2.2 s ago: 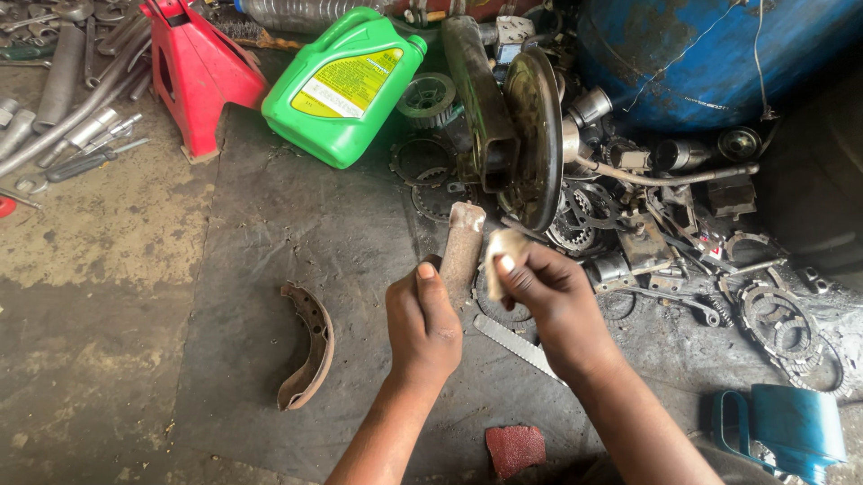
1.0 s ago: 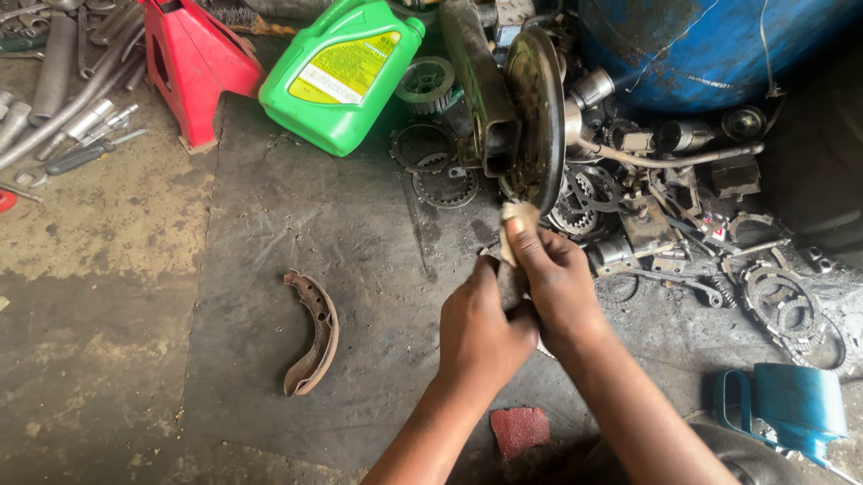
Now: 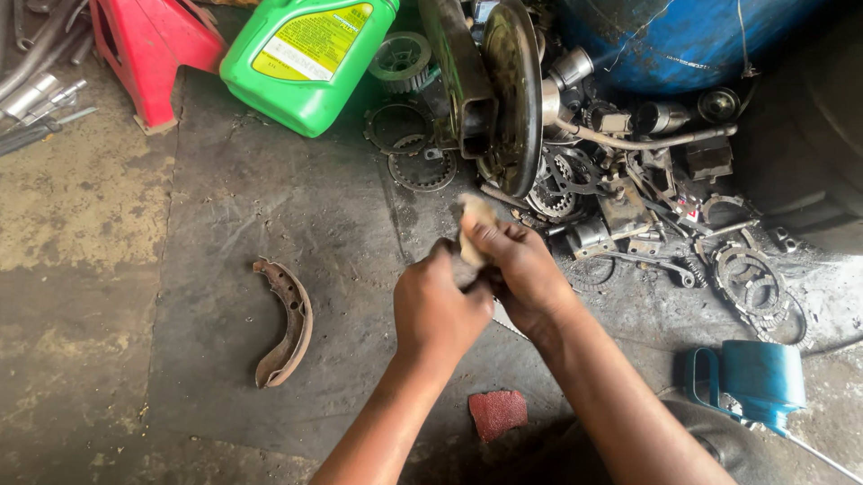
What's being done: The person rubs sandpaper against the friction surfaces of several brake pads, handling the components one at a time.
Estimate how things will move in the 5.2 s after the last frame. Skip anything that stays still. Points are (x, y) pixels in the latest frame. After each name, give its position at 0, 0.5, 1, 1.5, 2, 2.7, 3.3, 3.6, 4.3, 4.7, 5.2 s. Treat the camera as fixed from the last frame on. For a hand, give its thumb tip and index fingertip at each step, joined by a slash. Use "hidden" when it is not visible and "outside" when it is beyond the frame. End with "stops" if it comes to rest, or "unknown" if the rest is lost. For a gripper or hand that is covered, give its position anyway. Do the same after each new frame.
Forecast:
rusty curved brake shoe: (468, 256) (491, 246) (489, 256) (476, 252) (469, 240) (477, 254) (474, 246) (454, 232) (459, 240) (461, 234) (477, 248)
folded beige sandpaper piece: (476, 229) (513, 206) (506, 215) (486, 220) (496, 237) (490, 209) (508, 183) (538, 182) (464, 236) (460, 242) (489, 210)
left hand: (490, 276)/(465, 258) (494, 285)/(472, 252) (497, 275)/(478, 255) (490, 268)/(475, 256) (484, 279)/(477, 275) (485, 274)/(476, 263) (480, 280)/(466, 271) (462, 265)/(450, 264) (471, 266)/(456, 258) (476, 266)/(465, 258) (483, 276)/(470, 263)
right hand: (473, 220)/(467, 232) (512, 197)/(489, 223) (500, 210)/(489, 232) (479, 219)/(471, 230) (487, 225)/(477, 234) (479, 214)/(471, 224) (511, 188)/(494, 221) (533, 188)/(526, 193) (467, 226)/(460, 250) (466, 224)/(457, 244) (492, 200)/(470, 228)

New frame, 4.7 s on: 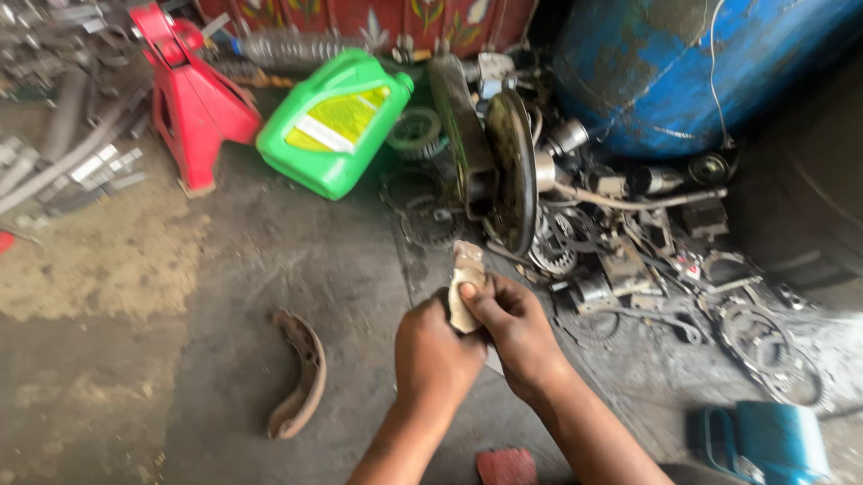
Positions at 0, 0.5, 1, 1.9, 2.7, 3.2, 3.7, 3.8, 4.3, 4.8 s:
rusty curved brake shoe: (467, 290) (481, 302) (488, 304) (457, 283) (479, 303) (483, 312) (467, 295) (467, 296) (477, 315) (485, 323)
folded beige sandpaper piece: (465, 296) (492, 266) (496, 269) (470, 298) (495, 265) (484, 277) (476, 306) (476, 306) (485, 282) (493, 289)
left hand: (481, 319)/(470, 311) (488, 329)/(475, 317) (497, 323)/(479, 317) (478, 317)/(468, 308) (496, 325)/(483, 314) (492, 327)/(482, 321) (486, 328)/(475, 325) (485, 326)/(470, 324) (488, 332)/(470, 323) (500, 343)/(482, 332)
right hand: (470, 280)/(463, 298) (495, 258)/(475, 283) (500, 264)/(482, 272) (475, 276)/(465, 278) (492, 260)/(475, 281) (484, 271)/(475, 287) (486, 292)/(470, 294) (478, 292)/(469, 298) (483, 277)/(468, 285) (488, 278)/(475, 296)

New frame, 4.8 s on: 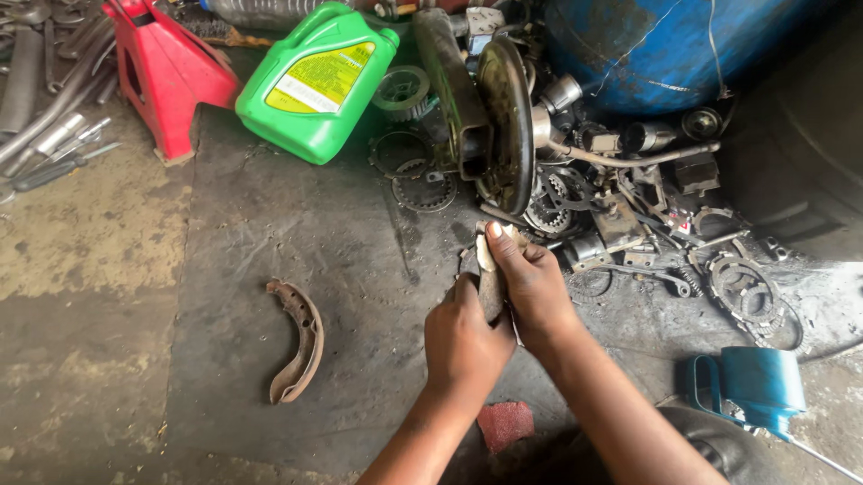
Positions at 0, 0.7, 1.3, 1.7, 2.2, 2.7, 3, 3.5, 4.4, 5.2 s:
rusty curved brake shoe: (488, 280) (477, 276) (453, 252) (390, 322) (409, 252) (413, 227) (416, 227) (428, 240) (461, 229) (495, 237)
folded beige sandpaper piece: (496, 245) (486, 248) (548, 217) (540, 218) (499, 238) (489, 235) (482, 236) (469, 245) (463, 261) (501, 216)
left hand: (503, 299)/(485, 289) (490, 305)/(487, 289) (463, 279)/(450, 269) (405, 317)/(401, 322) (372, 222)/(418, 239) (389, 223)/(414, 212) (397, 221)/(421, 208) (413, 214)/(421, 257) (433, 226)/(464, 244) (499, 293)/(484, 251)
right hand: (491, 234)/(478, 253) (488, 232)/(471, 242) (548, 206)/(531, 232) (542, 211)/(526, 238) (513, 220)/(499, 257) (475, 243)/(478, 246) (477, 226)/(462, 239) (465, 246)/(461, 245) (459, 249)/(459, 251) (498, 219)/(495, 233)

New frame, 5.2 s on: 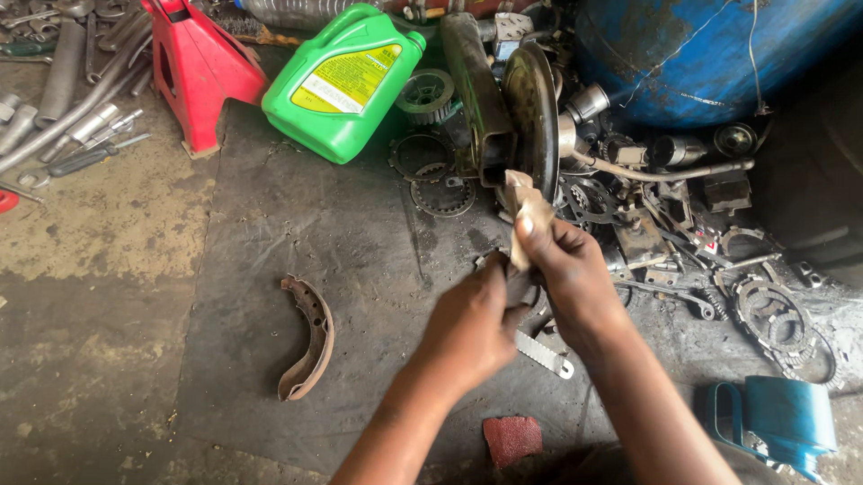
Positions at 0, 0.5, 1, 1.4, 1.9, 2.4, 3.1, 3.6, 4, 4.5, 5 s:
rusty curved brake shoe: (520, 249) (501, 245) (495, 247) (488, 246) (507, 257) (512, 244) (516, 249) (510, 246) (509, 264) (491, 243) (492, 242)
folded beige sandpaper piece: (529, 229) (501, 255) (503, 268) (496, 284) (509, 249) (505, 275) (521, 245) (512, 279) (515, 244) (546, 240) (515, 264)
left hand: (522, 308)/(508, 263) (511, 299)/(499, 290) (507, 291)/(495, 281) (499, 286)/(483, 278) (512, 295)/(506, 284) (502, 294)/(496, 284) (511, 294)/(501, 272) (510, 298)/(501, 289) (506, 302)/(494, 292) (489, 291)/(478, 271) (494, 291)/(487, 274)
right hand: (524, 231)/(521, 245) (502, 241)/(493, 249) (498, 251)/(500, 257) (486, 268)/(495, 266) (507, 238)/(499, 261) (498, 260)/(498, 260) (520, 232)/(506, 253) (521, 255)/(507, 254) (532, 221)/(513, 263) (545, 240)/(537, 232) (510, 252)/(497, 246)

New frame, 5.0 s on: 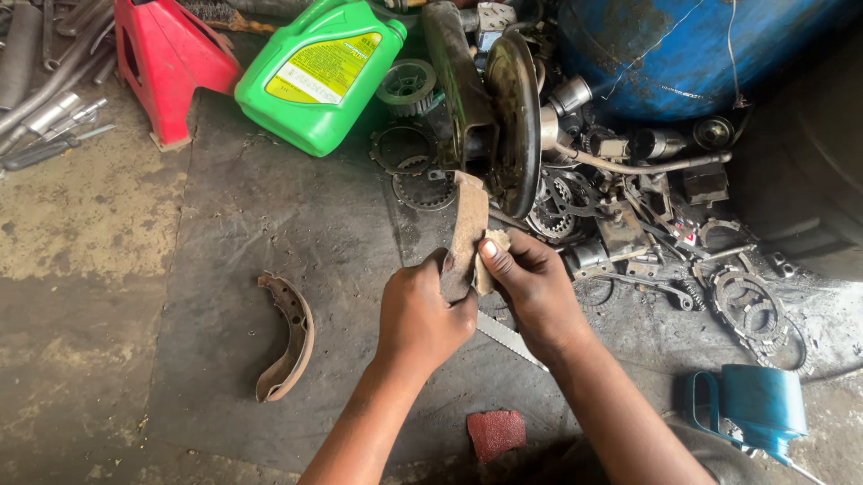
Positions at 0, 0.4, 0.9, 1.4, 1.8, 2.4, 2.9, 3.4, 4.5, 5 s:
rusty curved brake shoe: (467, 237) (484, 258) (482, 248) (481, 254) (488, 249) (506, 262) (495, 259) (484, 256) (472, 242) (470, 246)
folded beige sandpaper piece: (489, 260) (502, 247) (495, 244) (497, 243) (508, 245) (518, 240) (508, 245) (501, 248) (485, 251) (480, 239)
left hand: (469, 287)/(462, 270) (487, 303)/(476, 283) (487, 298)/(485, 274) (489, 300)/(479, 286) (489, 299)/(484, 286) (500, 304)/(494, 291) (496, 309)/(486, 295) (490, 303)/(481, 282) (479, 293)/(468, 279) (478, 285)/(469, 280)
right hand: (484, 248)/(472, 242) (495, 236)/(487, 258) (504, 226)/(478, 235) (507, 229)/(491, 236) (517, 227)/(499, 237) (526, 225)/(506, 241) (520, 214)/(498, 242) (506, 236)/(490, 249) (495, 238)/(479, 237) (488, 221)/(471, 230)

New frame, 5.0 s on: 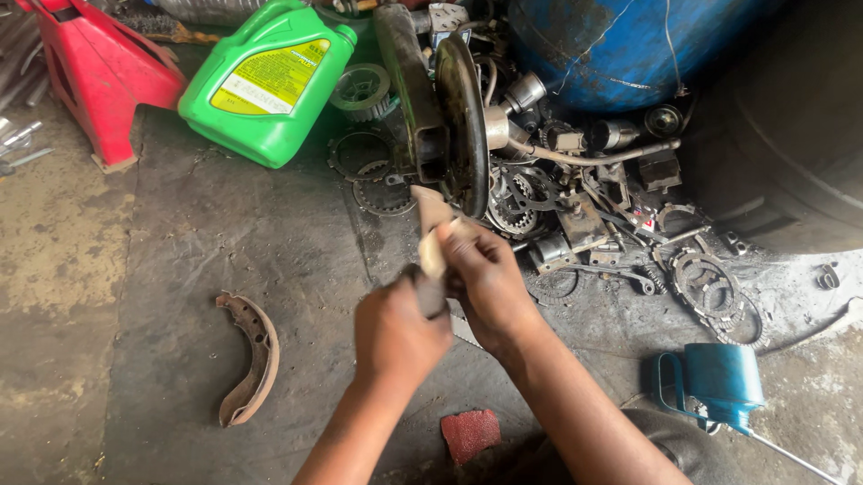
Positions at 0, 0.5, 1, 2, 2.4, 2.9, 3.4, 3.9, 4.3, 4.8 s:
rusty curved brake shoe: (431, 253) (450, 257) (444, 261) (454, 256) (444, 260) (445, 269) (441, 267) (379, 290) (356, 288) (373, 292)
folded beige sandpaper piece: (438, 247) (459, 237) (450, 231) (458, 254) (449, 247) (451, 288) (441, 285) (449, 264) (454, 262) (457, 258)
left hand: (442, 292)/(433, 287) (455, 301)/(441, 288) (450, 297)/(441, 289) (455, 306)/(446, 290) (450, 304)/(440, 296) (455, 316)/(444, 318) (455, 305)/(444, 307) (382, 322)/(374, 323) (353, 321)/(341, 327) (366, 324)/(352, 322)
right hand: (445, 228)/(429, 239) (468, 217)/(447, 235) (452, 215)/(429, 231) (466, 234)/(454, 237) (460, 240)/(449, 255) (453, 269)/(443, 265) (446, 263)/(440, 274) (460, 253)/(453, 273) (464, 251)/(460, 271) (468, 249)/(461, 267)

